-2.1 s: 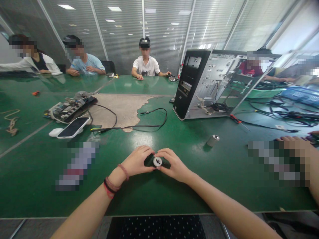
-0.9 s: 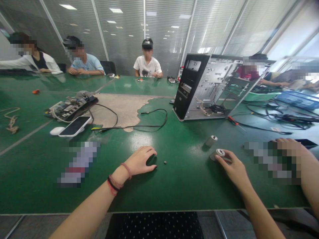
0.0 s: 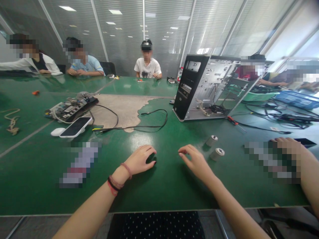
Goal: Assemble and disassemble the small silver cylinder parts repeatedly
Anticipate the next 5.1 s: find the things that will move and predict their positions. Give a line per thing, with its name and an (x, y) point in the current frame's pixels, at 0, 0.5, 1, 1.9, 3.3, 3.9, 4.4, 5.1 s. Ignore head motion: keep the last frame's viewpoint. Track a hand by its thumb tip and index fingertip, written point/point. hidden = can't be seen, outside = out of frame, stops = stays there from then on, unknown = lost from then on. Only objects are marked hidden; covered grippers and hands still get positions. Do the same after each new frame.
silver metal cylinder: (212, 141) (212, 141) (212, 141) (214, 128) (161, 154) (161, 154) (161, 158) (161, 155)
tiny metal insert: (179, 153) (221, 149) hidden hidden hidden hidden hidden hidden
left hand: (155, 162)/(157, 155) (155, 161)/(157, 155) (156, 161)/(158, 155) (154, 160)/(158, 155) (158, 158)/(162, 151) (164, 161)/(163, 152) (162, 162)/(162, 155) (163, 155)/(161, 154)
right hand: (182, 154)/(179, 154) (225, 151)/(222, 149) (224, 149)/(223, 146) (211, 131)/(214, 126) (164, 160)/(162, 151) (162, 162)/(164, 149) (166, 155)/(161, 149) (164, 154)/(159, 146)

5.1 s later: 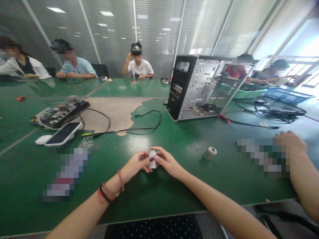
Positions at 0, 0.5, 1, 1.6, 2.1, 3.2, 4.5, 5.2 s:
silver metal cylinder: (153, 159) (155, 158) (159, 154) (162, 153) (162, 154) (152, 160) stops
left hand: (154, 159)/(153, 158) (149, 152)/(151, 157) (143, 146)/(144, 152) (143, 146)/(144, 152) (144, 147)/(145, 152) (153, 166)/(154, 160) (144, 164)/(152, 158) (142, 162)/(149, 158)
right hand: (155, 158)/(151, 149) (157, 153)/(153, 152) (160, 149)/(155, 153) (163, 147)/(159, 152) (162, 147)/(159, 153) (153, 165)/(149, 158) (159, 164)/(157, 164) (153, 169)/(151, 157)

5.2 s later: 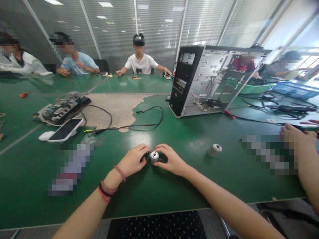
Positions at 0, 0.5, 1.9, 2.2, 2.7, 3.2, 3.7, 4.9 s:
silver metal cylinder: (155, 158) (154, 158) (208, 138) stops
tiny metal insert: hidden hidden (160, 160) (160, 160) (173, 143) (212, 132) hidden hidden
right hand: (155, 166)/(154, 154) (153, 165)/(152, 154) (206, 133)/(211, 127) (166, 153)/(165, 150) (176, 144)/(174, 143) (214, 134)/(212, 133) (211, 135)/(209, 135) (211, 152)/(217, 145)

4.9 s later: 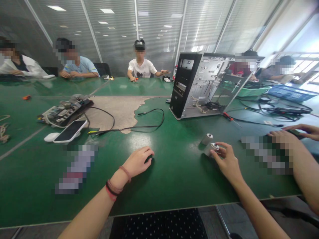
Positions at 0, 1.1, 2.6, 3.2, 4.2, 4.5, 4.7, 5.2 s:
silver metal cylinder: (212, 149) (162, 154) (159, 157) stops
left hand: (150, 159)/(154, 158) (149, 156)/(153, 154) (155, 157)/(159, 153) (160, 162)/(159, 153) (156, 158)/(160, 151) (156, 158)/(159, 150) (156, 159)/(159, 151) (156, 161)/(159, 153)
right hand: (211, 152)/(216, 145) (163, 147)/(159, 151) (160, 160)/(161, 150) (158, 161)/(160, 151) stops

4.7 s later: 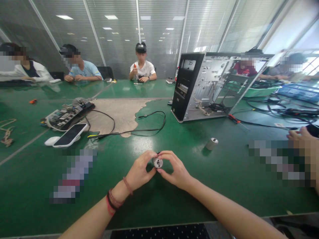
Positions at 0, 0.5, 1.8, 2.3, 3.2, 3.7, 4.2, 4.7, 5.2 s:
silver metal cylinder: (158, 163) (158, 163) (157, 163) (156, 161) (157, 165) (222, 154) (218, 156) stops
tiny metal insert: hidden hidden hidden hidden hidden (161, 163) (161, 163) (162, 162) (232, 149)
left hand: (155, 166)/(159, 158) (155, 167)/(159, 159) (156, 167)/(160, 160) (154, 167)/(157, 159) (145, 162)/(152, 160) stops
right hand: (160, 169)/(158, 159) (159, 169)/(158, 158) (161, 163)/(158, 162) (164, 160)/(161, 160) (155, 172)/(154, 162) (219, 156)/(223, 151) (211, 157)/(221, 146) (163, 164)/(162, 164) (234, 152)/(231, 149)

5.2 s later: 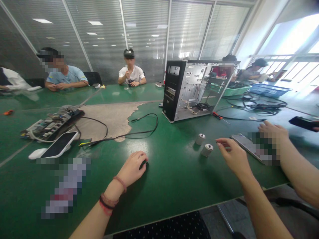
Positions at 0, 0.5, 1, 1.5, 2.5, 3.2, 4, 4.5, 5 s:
silver metal cylinder: (200, 139) (200, 139) (200, 139) (201, 138) (154, 156) (154, 160) (153, 161) (156, 162) (156, 164)
tiny metal insert: (216, 141) (209, 145) hidden hidden hidden hidden hidden hidden hidden
left hand: (144, 164)/(148, 163) (143, 163)/(147, 162) (144, 163)/(148, 162) (144, 163)/(148, 163) (153, 163)/(151, 154) (155, 166)/(150, 160) (154, 160)/(145, 160) (153, 159)/(147, 161) (153, 158)/(150, 160)
right hand: (218, 144)/(216, 142) (211, 147)/(209, 146) (208, 135)/(207, 131) (202, 140)/(199, 133) (156, 158)/(156, 148) (155, 163)/(153, 154) (155, 160)/(151, 153) (156, 156)/(152, 156) (156, 156)/(153, 159)

